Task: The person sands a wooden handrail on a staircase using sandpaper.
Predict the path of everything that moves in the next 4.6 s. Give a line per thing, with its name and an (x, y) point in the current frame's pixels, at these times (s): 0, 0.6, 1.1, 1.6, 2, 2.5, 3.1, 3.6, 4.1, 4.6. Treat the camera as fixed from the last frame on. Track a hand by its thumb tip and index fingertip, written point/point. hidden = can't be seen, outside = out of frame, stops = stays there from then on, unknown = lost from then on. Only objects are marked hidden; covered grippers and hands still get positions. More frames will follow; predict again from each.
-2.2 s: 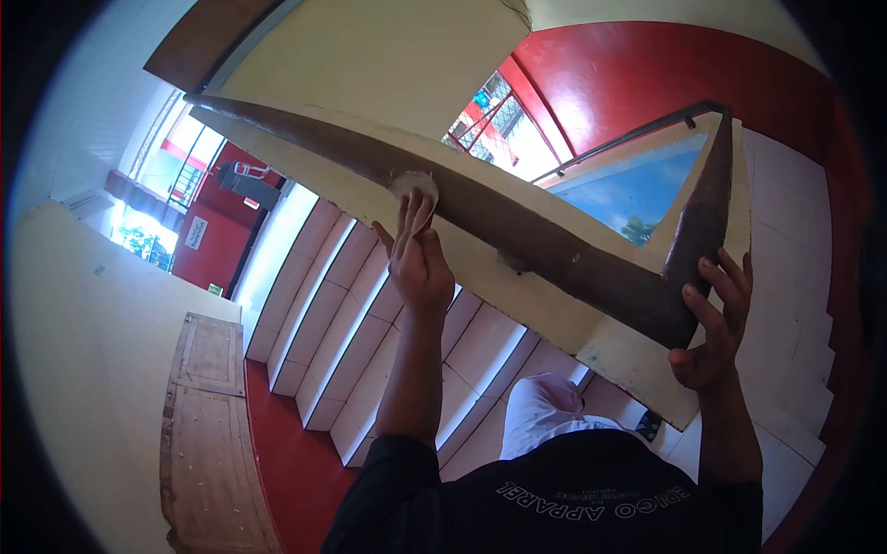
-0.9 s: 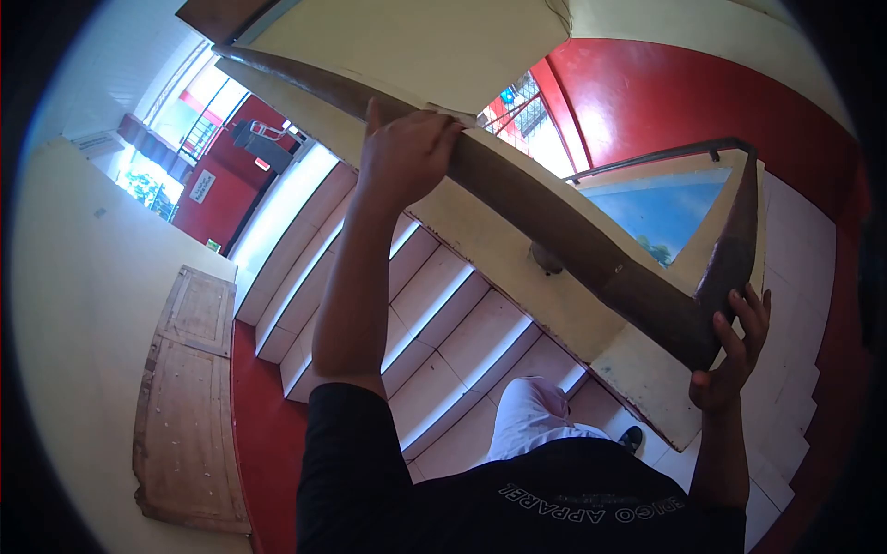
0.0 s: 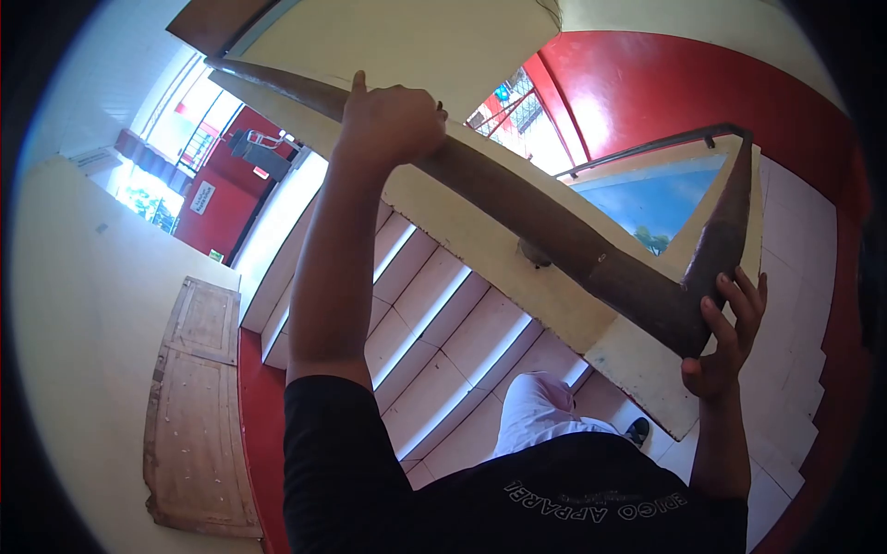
piece of sandpaper: (441, 109) (479, 135) (410, 105) (439, 116) (391, 98) (451, 127) (321, 344) (332, 326) (335, 340) (347, 336)
left hand: (457, 121)/(439, 131) (468, 132)/(457, 138) (420, 110)/(412, 118) (443, 124)/(440, 133) (401, 102)/(391, 114) (429, 122)/(429, 129) (305, 355)/(311, 342) (318, 340)/(323, 328) (328, 356)/(324, 340) (344, 352)/(337, 335)
right hand: (681, 368)/(704, 300) (680, 368)/(703, 301) (677, 371)/(701, 303) (677, 372)/(701, 304) (677, 371)/(701, 303) (678, 368)/(703, 302) (684, 372)/(709, 306) (690, 377)/(713, 305) (689, 377)/(713, 305) (700, 378)/(722, 304)

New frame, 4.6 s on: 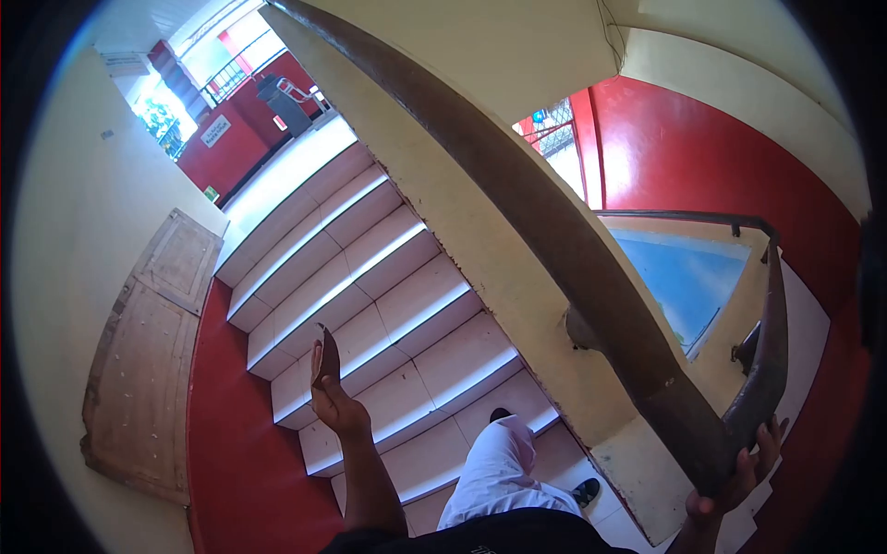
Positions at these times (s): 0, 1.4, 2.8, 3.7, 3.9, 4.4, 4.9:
piece of sandpaper: (328, 356) (368, 345) (586, 252) (596, 276) (609, 297) (620, 303) (603, 291)
left hand: (321, 376)/(317, 351) (355, 371)/(344, 337) (589, 326)/(610, 290) (558, 282)/(579, 255) (561, 296)/(581, 272) (556, 261)/(581, 232) (548, 267)/(569, 234)

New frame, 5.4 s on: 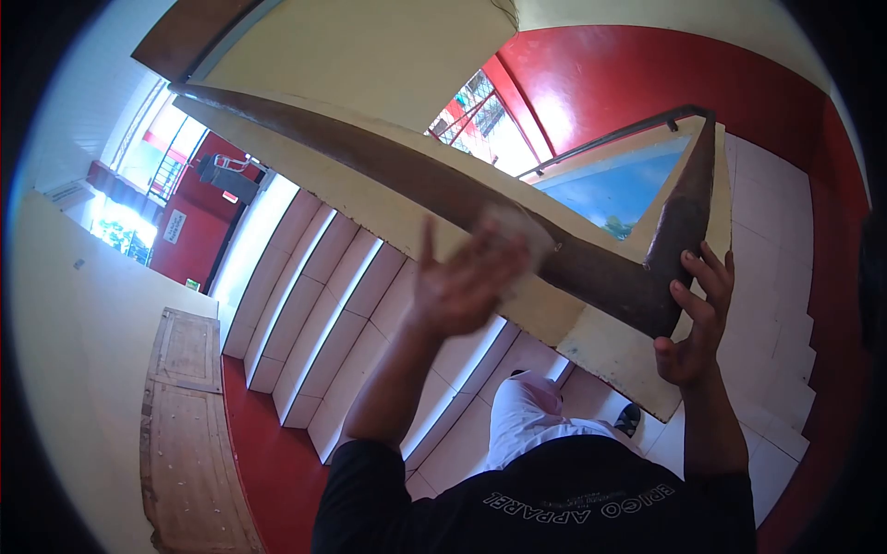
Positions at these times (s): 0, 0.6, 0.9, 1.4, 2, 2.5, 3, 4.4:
piece of sandpaper: (517, 242) (427, 185) (459, 204) (420, 166) (394, 158) (299, 261) (317, 358) (335, 360)
left hand: (469, 242)/(483, 214) (452, 230)/(468, 197) (477, 254)/(498, 224) (432, 197)/(443, 170) (411, 199)/(424, 172) (301, 266)/(286, 249) (318, 363)/(307, 354) (343, 364)/(331, 342)

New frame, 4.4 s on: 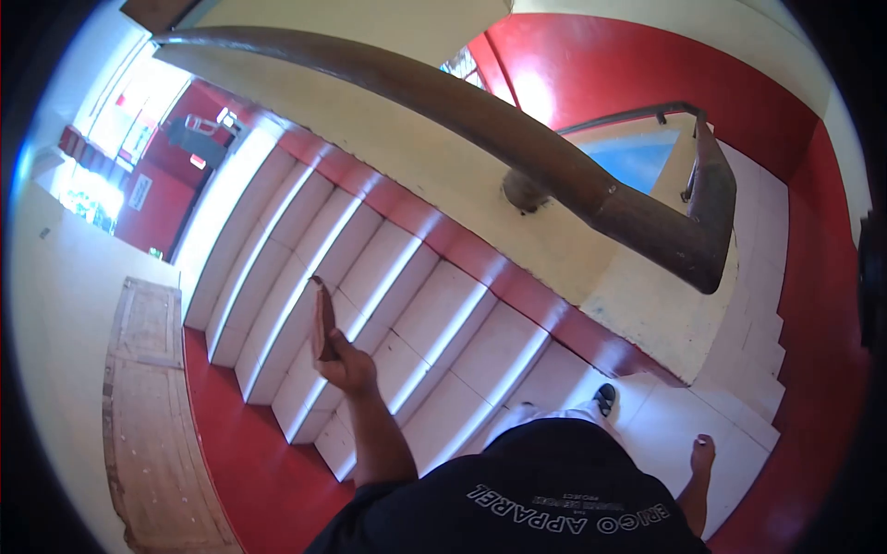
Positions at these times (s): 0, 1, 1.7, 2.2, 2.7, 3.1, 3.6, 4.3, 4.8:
piece of sandpaper: (326, 319) (455, 95) (364, 326) (328, 219) (345, 52) (391, 60) (401, 44) (435, 60) (473, 72)
left hand: (336, 323)/(322, 296) (463, 134)/(483, 101) (364, 324)/(354, 309) (337, 222)/(327, 197) (373, 76)/(373, 60) (396, 93)/(421, 69) (384, 62)/(389, 64) (414, 43)/(408, 47) (463, 77)/(457, 78)
right hand: (695, 442)/(699, 437) (669, 294)/(680, 216) (661, 270)/(682, 229) (662, 275)/(688, 229) (656, 269)/(684, 227) (656, 269)/(682, 227) (659, 273)/(682, 232) (663, 279)/(687, 246) (662, 281)/(686, 247)

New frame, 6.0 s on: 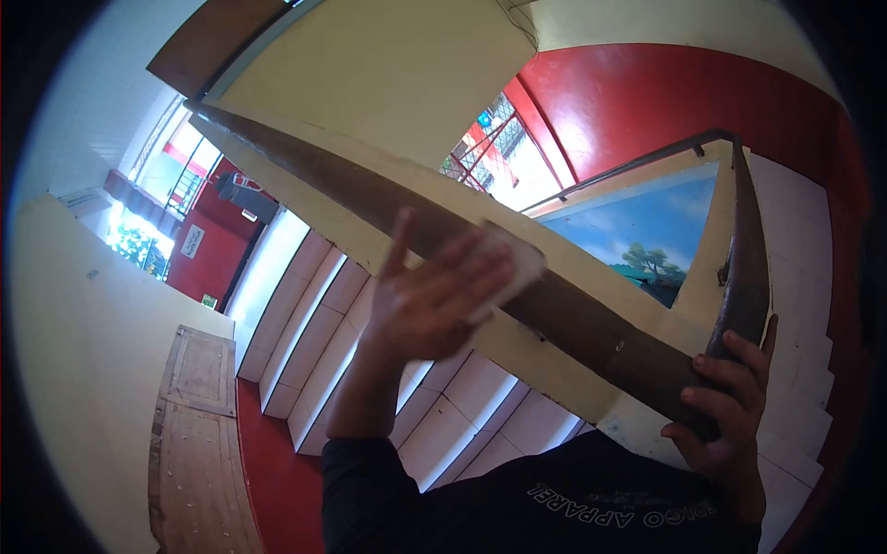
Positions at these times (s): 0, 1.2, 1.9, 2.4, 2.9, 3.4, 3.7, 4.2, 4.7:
piece of sandpaper: (507, 263) (346, 317) (386, 220) (312, 174) (294, 168) (304, 165) (286, 202) (288, 175) (319, 165)
left hand: (434, 241)/(454, 211) (346, 328)/(335, 308) (436, 270)/(449, 241) (356, 201)/(357, 180) (328, 184)/(334, 169) (315, 181)/(310, 161) (299, 207)/(296, 184) (301, 182)/(302, 169) (327, 172)/(333, 166)

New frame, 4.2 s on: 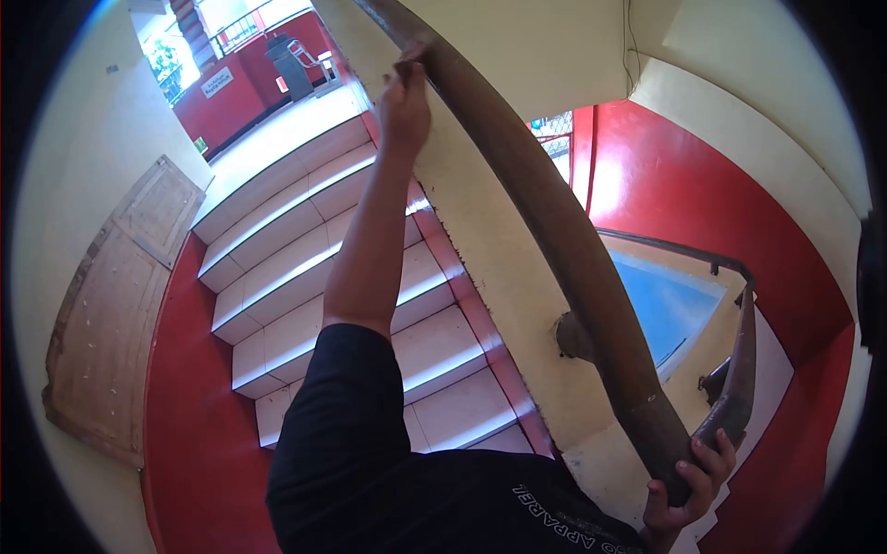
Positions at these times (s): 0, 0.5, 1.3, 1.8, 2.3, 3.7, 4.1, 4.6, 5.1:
piece of sandpaper: (413, 54) (473, 67) (619, 277) (633, 363) (371, 337) (594, 258) (580, 263) (556, 210) (363, 130)
left hand: (424, 70)/(428, 59) (482, 79)/(479, 78) (592, 247)/(610, 242) (591, 346)/(633, 334) (362, 354)/(365, 325) (582, 339)/(616, 328) (580, 341)/(615, 334) (512, 210)/(537, 188) (386, 156)/(386, 128)
right hand: (651, 484)/(683, 468) (645, 486)/(679, 472) (643, 483)/(674, 476) (646, 482)/(674, 473) (651, 477)/(678, 467) (641, 498)/(688, 463) (648, 489)/(689, 448) (653, 487)/(690, 451) (657, 491)/(690, 460)

